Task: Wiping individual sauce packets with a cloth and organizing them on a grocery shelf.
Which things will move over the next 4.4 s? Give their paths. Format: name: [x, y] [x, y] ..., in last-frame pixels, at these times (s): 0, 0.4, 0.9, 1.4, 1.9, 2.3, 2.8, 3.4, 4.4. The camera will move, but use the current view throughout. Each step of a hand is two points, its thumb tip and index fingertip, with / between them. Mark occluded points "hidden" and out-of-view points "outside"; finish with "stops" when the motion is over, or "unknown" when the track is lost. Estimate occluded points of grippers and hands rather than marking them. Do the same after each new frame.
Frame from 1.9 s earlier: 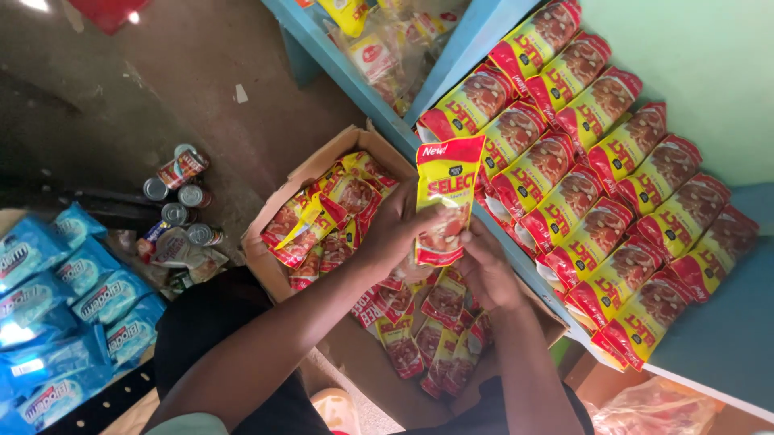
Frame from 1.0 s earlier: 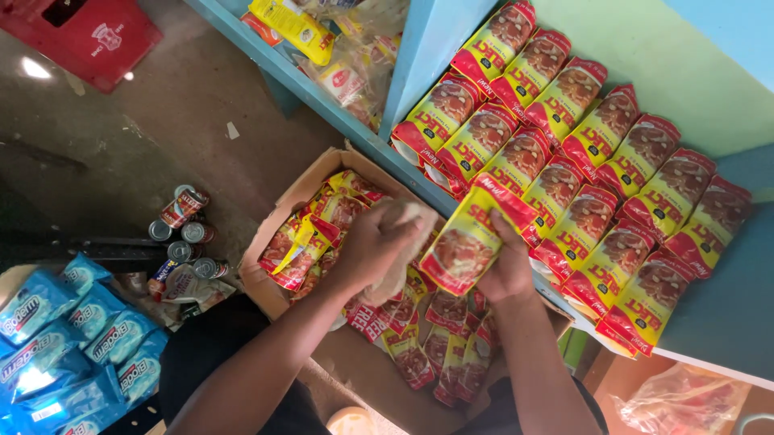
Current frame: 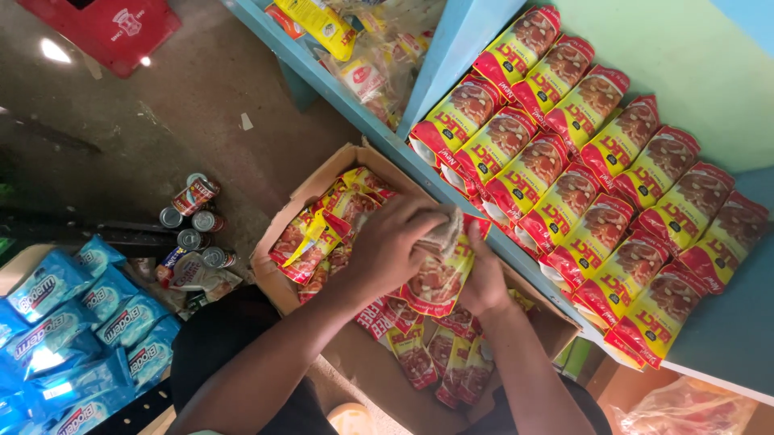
red and yellow Select sauce packet: [444, 262] [461, 244] [451, 247] [496, 222] [514, 218] [512, 215] [500, 219] [476, 220] [489, 110]
grey-beige wiping cloth: [440, 234] [451, 290] [441, 251] [383, 260] [387, 291] [393, 292] stops
left hand: [423, 240]/[446, 218] [429, 295]/[458, 280] [441, 259]/[466, 249] [425, 298]/[433, 296] [405, 258]/[412, 242] [451, 236]/[455, 234] [443, 227]/[446, 233] [435, 211]/[437, 216] [439, 121]/[442, 126]
right hand: [479, 223]/[437, 224] [507, 217]/[462, 213] [492, 224]/[445, 221] [559, 215]/[520, 191] [586, 216]/[543, 186] [582, 214]/[540, 181] [564, 206]/[525, 180] [522, 206]/[494, 199] [541, 97]/[533, 111]

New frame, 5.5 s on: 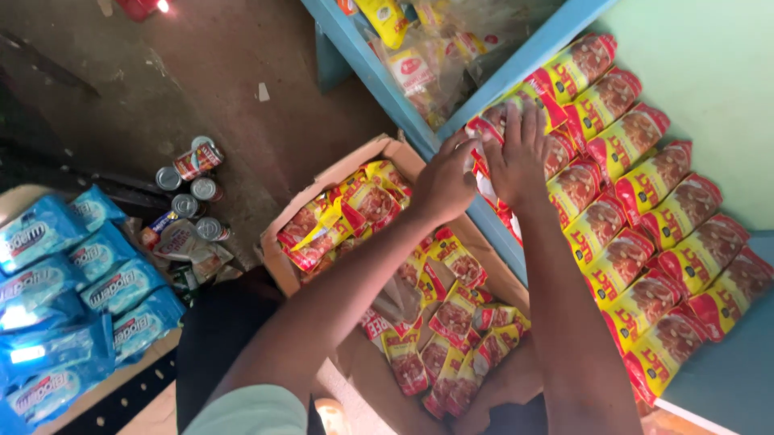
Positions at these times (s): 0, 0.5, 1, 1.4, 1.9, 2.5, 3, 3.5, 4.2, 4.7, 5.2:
red and yellow Select sauce packet: [513, 116] [522, 130] stops
grey-beige wiping cloth: [397, 297] [397, 297] [424, 299] [471, 246] [482, 237] [487, 235] [479, 241] [477, 233] [491, 242] [511, 255] [488, 243]
left hand: [469, 179]/[478, 143] [403, 288]/[404, 282] [431, 299]/[437, 295] [449, 230]/[457, 196] [474, 210]/[461, 203] [478, 214]/[459, 196] [470, 242]/[448, 226] [482, 214]/[455, 215] [480, 224]/[477, 222] [513, 237]/[491, 239] [475, 194]/[472, 212]
right hand: [485, 135]/[510, 102] [467, 309]/[459, 272] [454, 283]/[463, 258] [485, 245]/[481, 218] [447, 246]/[470, 215] [475, 242]/[479, 227] [478, 242]/[489, 222] [468, 243]/[485, 218] [495, 236]/[484, 217] [484, 243]/[484, 240] [453, 269]/[461, 239]

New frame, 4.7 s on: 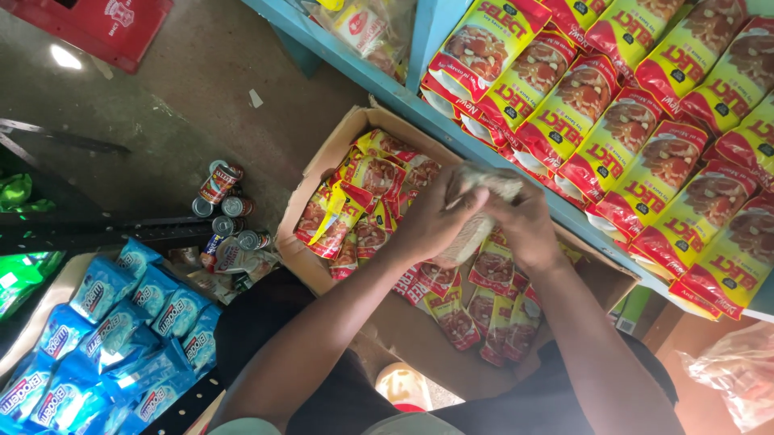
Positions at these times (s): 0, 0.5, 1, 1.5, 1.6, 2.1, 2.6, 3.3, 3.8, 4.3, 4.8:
grey-beige wiping cloth: [474, 213] [451, 204] [439, 197] [437, 186] [437, 187] [438, 182] [444, 178] [441, 182] [423, 183] [408, 182] [377, 141]
left hand: [489, 183]/[478, 186] [441, 143]/[459, 157] [431, 129]/[440, 130] [442, 176]/[465, 165] [459, 180]/[464, 164] [454, 171]/[459, 154] [462, 188]/[466, 166] [469, 180]/[471, 170] [434, 161]/[411, 108] [422, 157]/[397, 105] [336, 108]/[355, 81]
right hand: [470, 193]/[475, 186] [438, 231]/[440, 197] [428, 274]/[416, 217] [601, 172]/[535, 133] [595, 172]/[530, 135] [590, 172]/[520, 138] [582, 173]/[508, 141] [581, 170]/[511, 142] [449, 245]/[452, 226] [410, 240]/[427, 232] [495, 243]/[488, 226]

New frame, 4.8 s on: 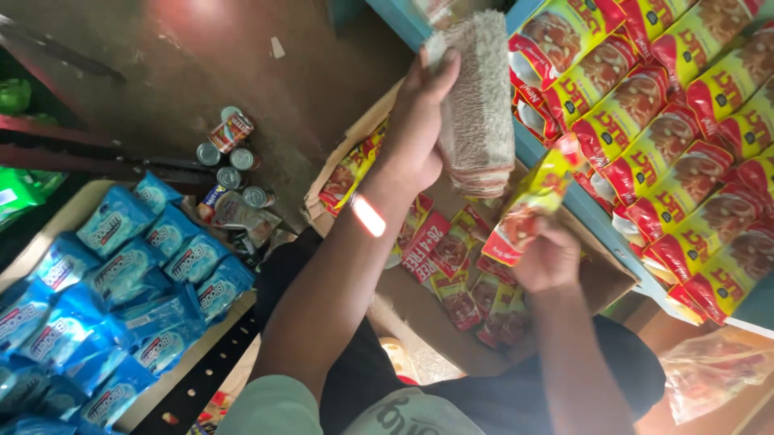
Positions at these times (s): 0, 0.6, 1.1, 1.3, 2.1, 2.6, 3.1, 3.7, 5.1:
grey-beige wiping cloth: [475, 104] [497, 151] [519, 161] [486, 144] [487, 150] [453, 116] [491, 136] [493, 131] [499, 140]
red and yellow Select sauce packet: [532, 201] [547, 145] [514, 150] [503, 157] [505, 167] [512, 159] [508, 168] [514, 164] [481, 188]
left hand: [454, 60]/[463, 40] [520, 113]/[506, 102] [521, 162]/[530, 124] [493, 120]/[495, 104] [520, 126]/[505, 118] [470, 61]/[447, 73] [488, 128]/[505, 100] [496, 120]/[505, 82] [496, 152]/[531, 127]
right hand: [538, 228]/[533, 212] [534, 164]/[532, 143] [495, 189]/[506, 148] [487, 176]/[492, 144] [495, 180]/[490, 155] [509, 175]/[505, 150] [512, 191]/[500, 156] [513, 186]/[508, 157] [484, 212]/[469, 178]

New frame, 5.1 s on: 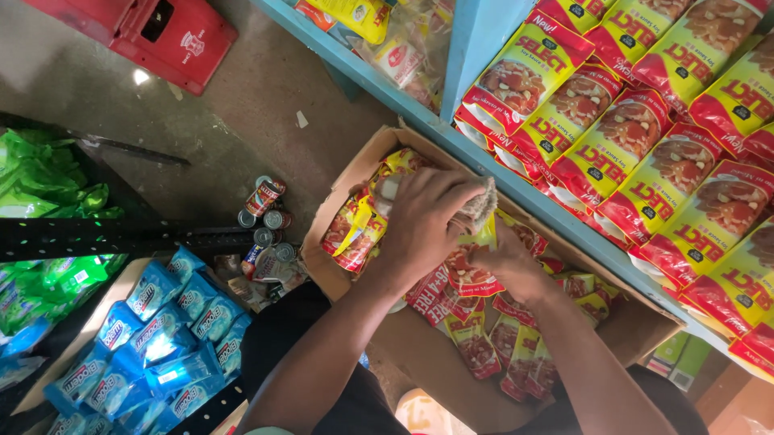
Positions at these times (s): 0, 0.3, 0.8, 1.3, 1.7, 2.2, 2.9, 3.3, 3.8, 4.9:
grey-beige wiping cloth: [460, 203] [405, 205] [406, 204] [466, 190] [449, 198] [420, 210] [412, 199] [419, 208] [465, 235] [469, 193]
red and yellow Select sauce packet: [474, 242] [472, 236] [469, 244] [525, 234] [507, 234] [504, 232] [496, 241] [507, 238] [497, 220] [514, 222]
left hand: [463, 213]/[487, 189] [436, 213]/[443, 187] [432, 206]/[441, 182] [449, 199]/[470, 166] [471, 246]/[488, 184] [478, 226]/[502, 215] [449, 208]/[472, 191] [463, 216]/[490, 192] [507, 259]/[534, 256] [476, 207]/[479, 169]
right hand: [478, 268]/[461, 232] [482, 264]/[467, 228] [480, 268]/[461, 229] [551, 183]/[502, 195] [561, 193]/[496, 188] [562, 198]/[503, 208] [558, 194]/[486, 205] [570, 200]/[495, 207] [555, 193]/[496, 214] [587, 193]/[509, 179]

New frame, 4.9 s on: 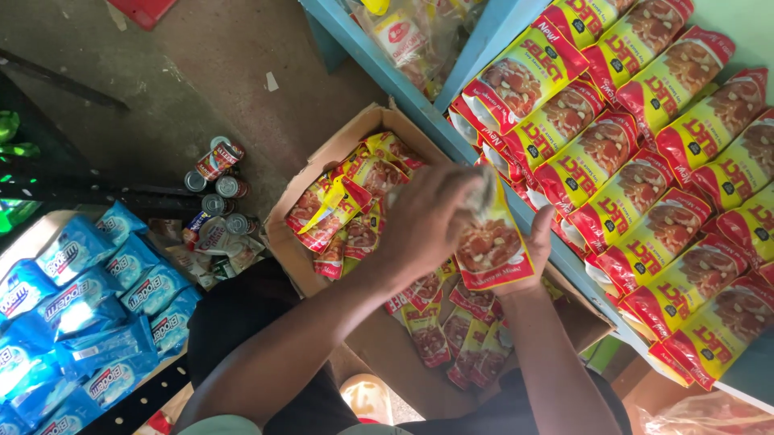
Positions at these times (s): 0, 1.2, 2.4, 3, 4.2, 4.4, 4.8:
grey-beige wiping cloth: [466, 196] [411, 179] [464, 241] [468, 314] [480, 199] [484, 204] [486, 216]
red and yellow Select sauce packet: [487, 230] [478, 230] [518, 219] [539, 210] [509, 223] [506, 223] [504, 220]
left hand: [467, 210]/[482, 175] [443, 200]/[474, 188] [480, 208]/[471, 191] [504, 292]/[506, 270] [469, 206]/[481, 181] [489, 222]/[490, 190] [480, 229]/[497, 201]
right hand: [555, 212]/[489, 189] [542, 209]/[473, 199] [593, 213]/[530, 175] [607, 208]/[547, 172] [584, 201]/[510, 180] [578, 204]/[501, 181] [567, 201]/[492, 184]

